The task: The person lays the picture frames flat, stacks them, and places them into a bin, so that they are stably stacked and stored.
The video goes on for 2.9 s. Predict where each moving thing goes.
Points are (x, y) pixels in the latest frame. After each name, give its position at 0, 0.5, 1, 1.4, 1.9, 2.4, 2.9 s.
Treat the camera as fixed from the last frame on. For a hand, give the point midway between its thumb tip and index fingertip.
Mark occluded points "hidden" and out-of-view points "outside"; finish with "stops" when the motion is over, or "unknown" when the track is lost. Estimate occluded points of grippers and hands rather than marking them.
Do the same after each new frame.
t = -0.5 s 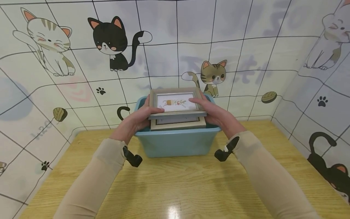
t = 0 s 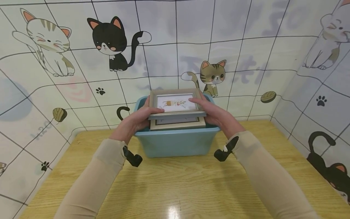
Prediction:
small grey picture frame with plant print: (177, 103) (176, 104) (176, 104) (176, 103) (175, 109) (174, 122) (174, 122)

